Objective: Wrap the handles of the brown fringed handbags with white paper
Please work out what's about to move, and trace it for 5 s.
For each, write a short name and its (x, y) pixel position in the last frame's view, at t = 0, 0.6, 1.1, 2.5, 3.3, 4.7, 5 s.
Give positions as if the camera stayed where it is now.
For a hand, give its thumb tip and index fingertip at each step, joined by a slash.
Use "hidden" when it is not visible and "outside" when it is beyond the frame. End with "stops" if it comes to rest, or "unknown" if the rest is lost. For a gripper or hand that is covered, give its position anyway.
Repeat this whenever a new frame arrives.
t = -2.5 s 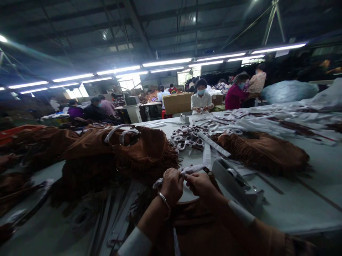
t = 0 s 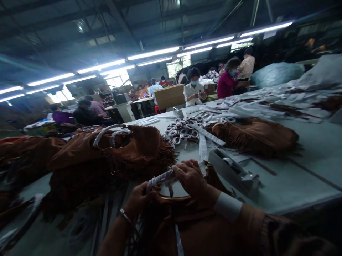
brown fringed handbag: (192, 224) (195, 227) (205, 213) (200, 211) (197, 213) (191, 218) (189, 223)
left hand: (157, 191)/(156, 188) (147, 203)/(142, 199) (164, 210)/(163, 216) (200, 226)/(197, 219) (166, 219)/(163, 227) (158, 233)/(164, 240) (158, 235)/(163, 240)
right hand: (176, 173)/(171, 167) (224, 188)/(220, 182) (226, 174)/(223, 172) (220, 208)/(225, 215) (232, 231)/(235, 227) (158, 176)/(161, 170) (161, 214)/(158, 218)

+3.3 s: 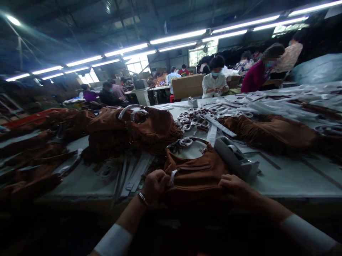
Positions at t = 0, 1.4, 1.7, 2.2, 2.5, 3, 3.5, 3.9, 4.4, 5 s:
brown fringed handbag: (193, 176) (188, 178) (186, 179) (188, 179) (187, 177) (187, 181) (192, 179) (194, 180) (194, 180) (192, 177)
left hand: (169, 174)/(165, 180) (161, 183)/(165, 187) (162, 184)/(165, 188) (163, 175)/(163, 177) (162, 179)/(163, 180) (169, 179)/(171, 166) (174, 158)/(171, 161) (175, 155)/(171, 160) unknown
right hand: (220, 193)/(223, 192) (167, 147)/(169, 145) (166, 171)/(163, 173) (165, 162)/(159, 164) (167, 159)/(166, 162) (167, 162)/(162, 158) (196, 190)/(192, 180) (218, 170)/(224, 170) (215, 159)/(217, 162) (213, 178)/(208, 167)

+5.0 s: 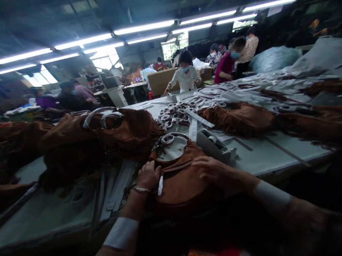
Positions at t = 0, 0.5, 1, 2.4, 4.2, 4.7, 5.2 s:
white paper strip: (200, 119) (200, 119) (200, 119) (200, 119) hidden (169, 173) (181, 180)
left hand: (159, 166)/(155, 162) (171, 217)/(169, 196) (182, 182)/(185, 179) (166, 190)/(167, 182) unknown
right hand: (199, 175)/(193, 164) (208, 195)/(200, 188) (209, 197)/(199, 188) (197, 178)/(204, 180) unknown

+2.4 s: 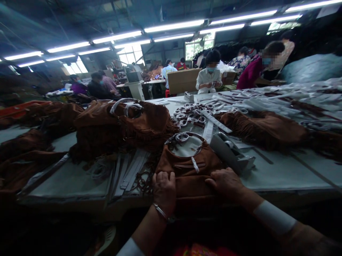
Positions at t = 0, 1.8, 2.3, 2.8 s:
white paper strip: (217, 123) hidden (179, 168) (189, 178)

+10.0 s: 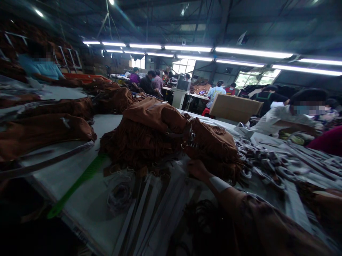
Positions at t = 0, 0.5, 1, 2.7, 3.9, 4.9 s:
white paper strip: (181, 169) (186, 173) outside outside outside outside
right hand: (184, 166)/(186, 168) (197, 181)/(200, 185) outside outside unknown

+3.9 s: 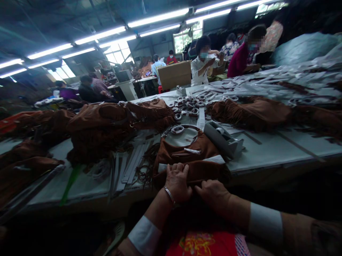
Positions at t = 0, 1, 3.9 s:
brown fringed handbag: (190, 162) (190, 161) (190, 153)
white paper strip: (190, 164) (190, 163) (189, 151)
left hand: (192, 189)/(189, 166) (197, 188)/(189, 167) (183, 167)/(185, 163)
right hand: (201, 191)/(199, 192) (213, 188)/(207, 188) unknown

